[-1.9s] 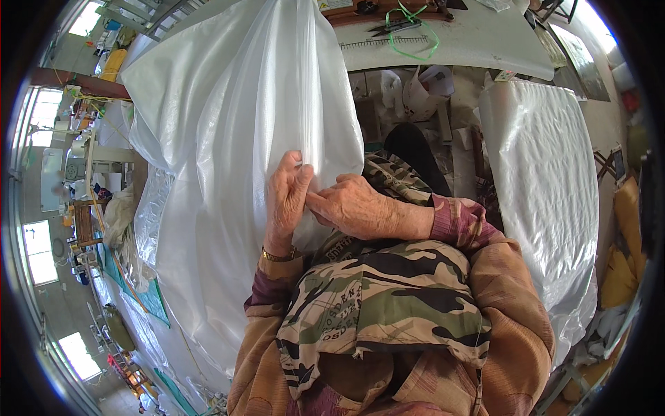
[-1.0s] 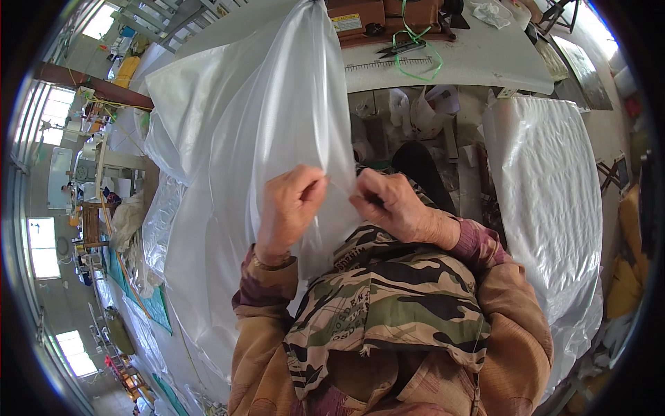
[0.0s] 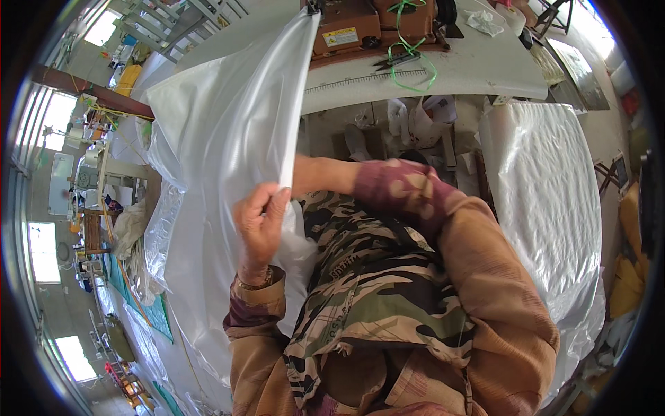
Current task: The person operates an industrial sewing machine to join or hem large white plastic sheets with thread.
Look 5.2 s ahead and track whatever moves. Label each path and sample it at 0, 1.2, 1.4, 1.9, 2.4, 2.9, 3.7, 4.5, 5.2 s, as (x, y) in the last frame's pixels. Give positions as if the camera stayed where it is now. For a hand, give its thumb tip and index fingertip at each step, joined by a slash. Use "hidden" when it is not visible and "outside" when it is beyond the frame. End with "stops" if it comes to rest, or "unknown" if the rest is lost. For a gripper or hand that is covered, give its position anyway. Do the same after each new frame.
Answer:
large white woven plastic sheet: (223, 156) (238, 205) (240, 206) (240, 200) (230, 198) (227, 192) (227, 187) (226, 177) (245, 166)
left hand: (281, 187)/(278, 194) (310, 205)/(309, 182) (310, 205)/(310, 182) (308, 203)/(306, 176) (307, 164)/(291, 126) (311, 156)/(302, 125) (295, 144)/(292, 125) (282, 152)/(281, 133) (342, 161)/(343, 139)
right hand: (264, 191)/(254, 183) (324, 140)/(310, 134) (327, 142)/(312, 138) (332, 143)/(322, 141) (317, 137)/(309, 130) (311, 101)/(311, 89) (315, 62)/(318, 44) (312, 40)/(315, 31) (319, 41)/(322, 22)

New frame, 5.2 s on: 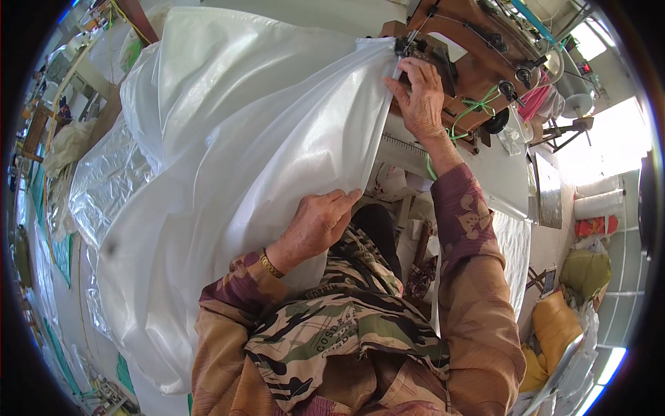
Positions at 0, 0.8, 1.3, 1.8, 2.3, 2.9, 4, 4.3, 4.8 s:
large white woven plastic sheet: (239, 166) (266, 125) (264, 105) (254, 102) (234, 160) (235, 173) (244, 188) (254, 198) (253, 202)
left hand: (347, 213)/(360, 194) (346, 206)/(359, 191) (356, 142)/(370, 127) (382, 89)/(387, 76) (273, 237)/(266, 218) (229, 249)/(232, 244) (282, 237)/(266, 240) (283, 237)/(274, 210) (311, 268)/(320, 249)
right hand: (386, 81)/(402, 66) (385, 90)/(390, 72) (382, 90)/(389, 70) (382, 86)/(390, 66) (387, 138)/(400, 129) (340, 205)/(328, 214) (317, 233)/(316, 232) (352, 278)/(340, 285) (347, 269)/(339, 277)

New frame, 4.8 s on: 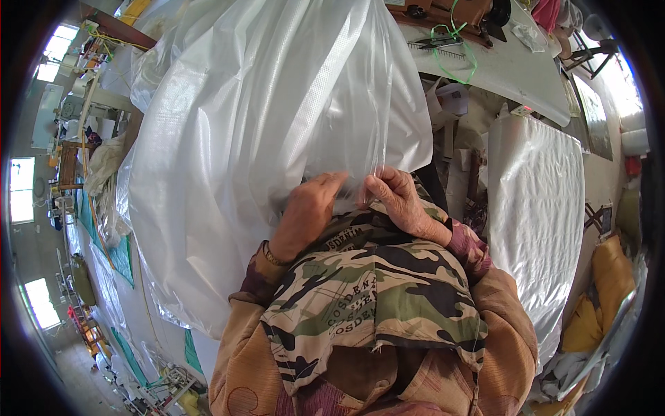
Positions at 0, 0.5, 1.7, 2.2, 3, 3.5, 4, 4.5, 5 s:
large white woven plastic sheet: (260, 130) (250, 131) (255, 133) (231, 148) (216, 115) (226, 130) (233, 156) (228, 162) (219, 168)
left hand: (334, 190)/(341, 168) (304, 169)/(294, 175) (298, 159)/(301, 171) (331, 172)/(327, 168) (254, 150)/(248, 151) (316, 164)/(314, 163) (318, 170)/(317, 153) (322, 154)/(317, 145) (313, 161)/(311, 134)
right hand: (367, 180)/(362, 194) (345, 189)/(352, 198) (415, 146)/(419, 139) (334, 216)/(346, 208) (260, 145)/(261, 133) (306, 149)/(301, 141) (330, 113)/(326, 101) (329, 129)/(328, 120) (325, 125)/(324, 115)

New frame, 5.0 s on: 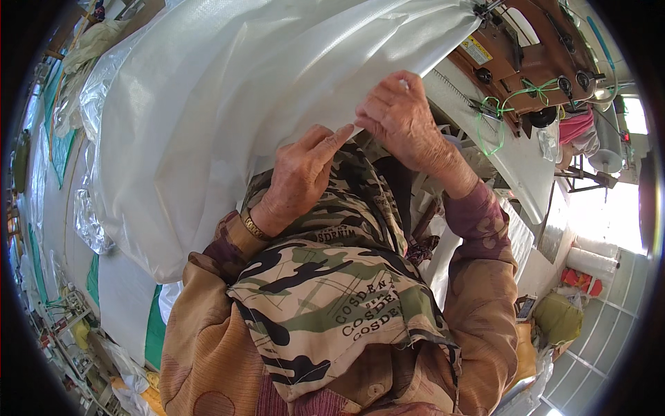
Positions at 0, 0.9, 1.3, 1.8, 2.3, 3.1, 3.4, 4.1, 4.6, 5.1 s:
large white woven plastic sheet: (229, 104) (242, 88) (247, 86) (283, 56) (335, 16) outside (294, 25) (300, 34) (281, 53) (289, 48)
left hand: (332, 151)/(349, 125) (332, 128)/(342, 116) (329, 129)/(341, 117) (362, 170)/(377, 158) (394, 124)/(404, 116) (440, 55)/(440, 43) (332, 117)/(327, 98) (302, 179)/(309, 171) (370, 124)/(360, 122) (397, 112)/(365, 114)
right hand: (362, 123)/(366, 113) (409, 74)/(430, 63) (435, 53)/(448, 45) (444, 40)/(461, 32) (444, 40)/(455, 36) (451, 47)/(461, 28) (456, 62)/(470, 49) (439, 105)/(440, 103) (389, 140)/(393, 140) (331, 153)/(345, 139)

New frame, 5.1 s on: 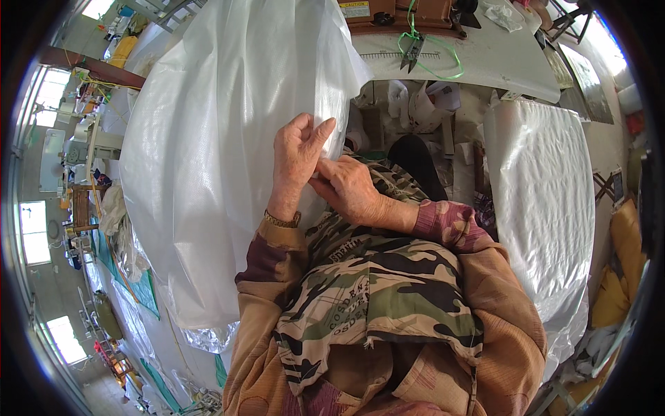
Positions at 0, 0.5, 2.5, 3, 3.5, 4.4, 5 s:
large white woven plastic sheet: (223, 146) (215, 148) (209, 146) (210, 156) (215, 164) (223, 109) (214, 106)
left hand: (331, 119)/(314, 140) (320, 112)/(319, 119) (322, 96)/(321, 102) (329, 101)/(328, 103) (322, 96)/(306, 72) (333, 90)/(334, 74) (330, 38)/(329, 36)
right hand: (313, 186)/(313, 170) (348, 118)/(366, 101) (325, 85)/(322, 80) (340, 90)/(331, 87) (332, 83)/(324, 79) (324, 24)/(325, 7) (339, 18)/(327, 3)

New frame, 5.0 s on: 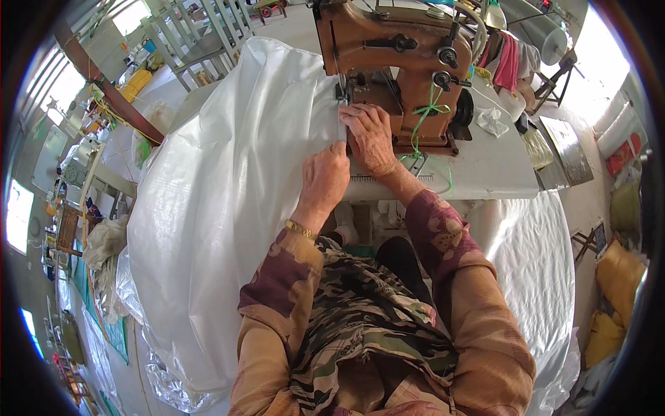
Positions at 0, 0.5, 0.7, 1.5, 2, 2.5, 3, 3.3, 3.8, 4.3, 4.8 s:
large white woven plastic sheet: (229, 203) (227, 198) (230, 197) (229, 198) (226, 197) (226, 199) (225, 199) (220, 200) (218, 201) (216, 195) (216, 192)
left hand: (341, 155)/(340, 152) (341, 149)/(339, 139) (343, 162)/(341, 149) (339, 139)/(337, 136) (340, 138)/(338, 133) (338, 135)/(336, 129) (337, 133)/(334, 130) (282, 112)/(271, 102) (250, 147)/(243, 149) stops
right hand: (350, 133)/(342, 117) (350, 128)/(345, 112) (354, 127)/(345, 111) (353, 129)/(346, 112) (352, 129)/(345, 113) (350, 129)/(345, 111) (352, 132)/(345, 112) (361, 131)/(349, 117) (348, 110)/(338, 100) outside outside

